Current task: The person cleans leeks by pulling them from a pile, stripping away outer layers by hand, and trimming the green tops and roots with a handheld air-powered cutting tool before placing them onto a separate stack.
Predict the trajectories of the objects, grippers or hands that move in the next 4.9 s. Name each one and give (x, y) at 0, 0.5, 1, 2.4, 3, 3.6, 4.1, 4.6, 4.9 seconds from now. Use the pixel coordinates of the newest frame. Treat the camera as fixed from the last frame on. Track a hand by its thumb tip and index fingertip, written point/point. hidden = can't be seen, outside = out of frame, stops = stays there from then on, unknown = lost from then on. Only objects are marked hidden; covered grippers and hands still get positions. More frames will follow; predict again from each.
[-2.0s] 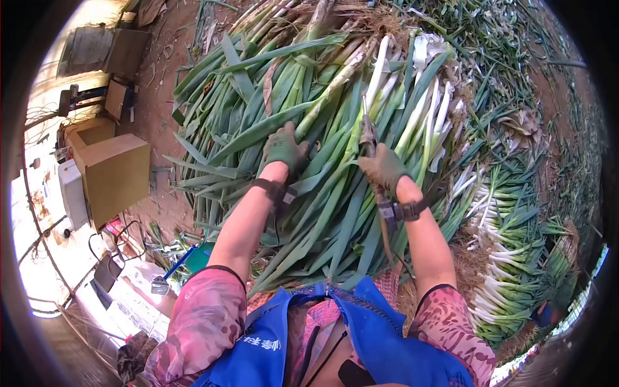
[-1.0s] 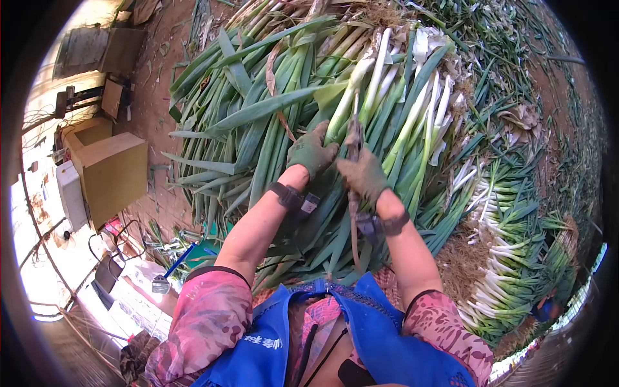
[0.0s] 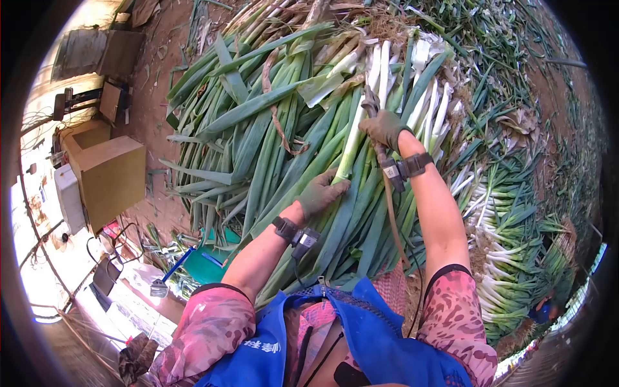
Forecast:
air-powered tool with hose: (371, 108) (373, 144) (353, 183) (377, 88) (356, 122) (342, 155) (363, 106) (364, 92) (402, 122)
long leafy leek: (302, 68) (293, 74) (318, 133) (327, 134) (342, 139) (342, 139) hidden hidden hidden
long leafy leek: hidden hidden hidden (304, 110) (304, 114) (322, 129) (326, 141) stops
left hand: (347, 184)/(347, 175) (301, 96)/(284, 82) (316, 136)/(313, 133) (327, 150)/(315, 134) (312, 136)/(300, 120) (323, 151)/(316, 141) (322, 169)/(317, 159) (322, 169)/(315, 159) (325, 153)/(315, 137)
right hand: (364, 125)/(374, 129) (363, 162)/(376, 162) (337, 208)/(345, 204) (368, 109)/(366, 106) (350, 146)/(363, 151) (331, 174)/(343, 175) (354, 124)/(348, 121) (355, 110)/(349, 109) (381, 137)/(401, 135)

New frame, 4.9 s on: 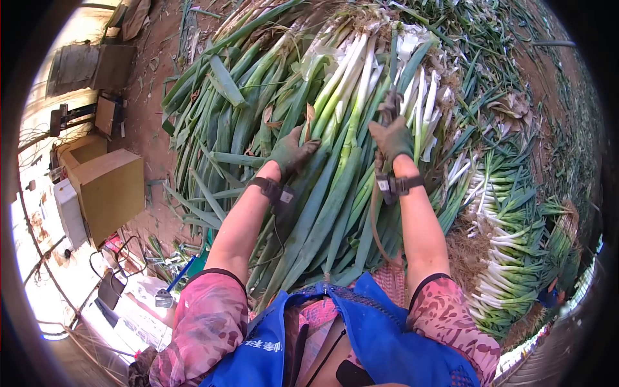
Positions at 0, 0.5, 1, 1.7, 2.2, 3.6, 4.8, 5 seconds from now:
air-powered tool with hose: (391, 108) (416, 150) (421, 154) (425, 307) (365, 365) (411, 285) hidden hidden
long leafy leek: (317, 132) (374, 153) (376, 146) hidden hidden hidden hidden hidden
left hand: (318, 145)/(307, 131) (383, 177)/(376, 160) (377, 174)/(368, 158) (352, 220)/(354, 195) (394, 239)/(407, 220) (449, 218)/(446, 215) (438, 231)/(436, 226) (440, 224)/(438, 219)
right hand: (371, 124)/(391, 122) (400, 155)/(410, 155) (404, 159)/(418, 161) (410, 314)/(418, 312) (354, 368)/(360, 371) (410, 284)/(404, 290) (440, 215)/(451, 218) (444, 217)/(450, 217)

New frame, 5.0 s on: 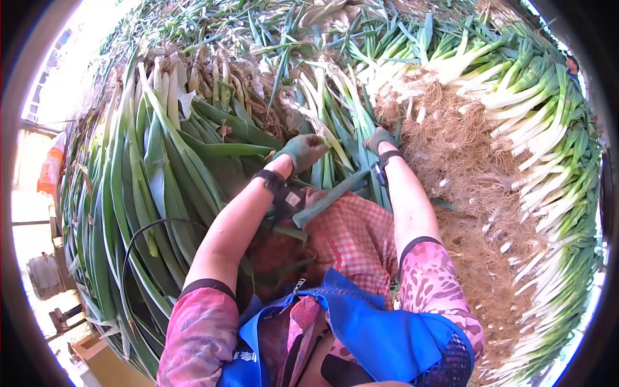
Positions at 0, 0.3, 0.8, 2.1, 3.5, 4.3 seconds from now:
thick leek with bushy roots: (363, 126) (363, 126) (346, 94) (429, 199) (371, 266) (430, 267)
slender leek with roots: hidden hidden hidden (417, 230) (343, 312) (423, 282)
left hand: (327, 149)/(323, 149) (347, 158)/(344, 154) (343, 151)/(341, 146) (388, 197)/(392, 183) (351, 346)/(400, 291) (436, 302)/(436, 289)
right hand: (361, 144)/(375, 137) (358, 115)/(366, 110) (337, 95)/(348, 92) (409, 251)/(422, 212) (360, 278)/(327, 247) unknown

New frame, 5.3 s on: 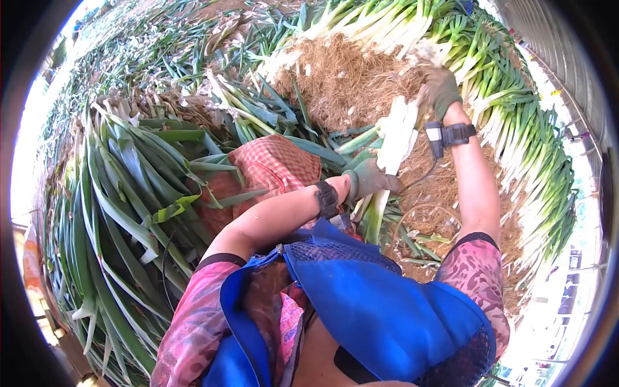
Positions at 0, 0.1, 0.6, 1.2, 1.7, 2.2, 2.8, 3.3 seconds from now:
thick leek with bushy roots: (388, 169) (384, 174) (377, 175) (389, 173) (405, 188) (400, 174) (389, 168) (388, 171)
slender leek with roots: (381, 164) (376, 171) (368, 170) (373, 165) (342, 153) (393, 171) (365, 161) (363, 160)
strip of outer leek leaf: (372, 135) (415, 108) hidden hidden hidden hidden hidden hidden
left hand: (396, 189)/(395, 181) (390, 201)/(390, 189) (377, 195)/(381, 186) (387, 163)/(387, 152) (361, 141)/(358, 129) (395, 137)/(391, 132) (391, 131)/(396, 121) (377, 113)/(387, 105)
right hand: (417, 68)/(417, 61) (439, 59)/(441, 56) (374, 158)/(369, 145) (395, 122)/(386, 123) (411, 134)/(410, 123) (400, 118)/(407, 104) (401, 118)/(397, 105) (386, 128)/(375, 113)

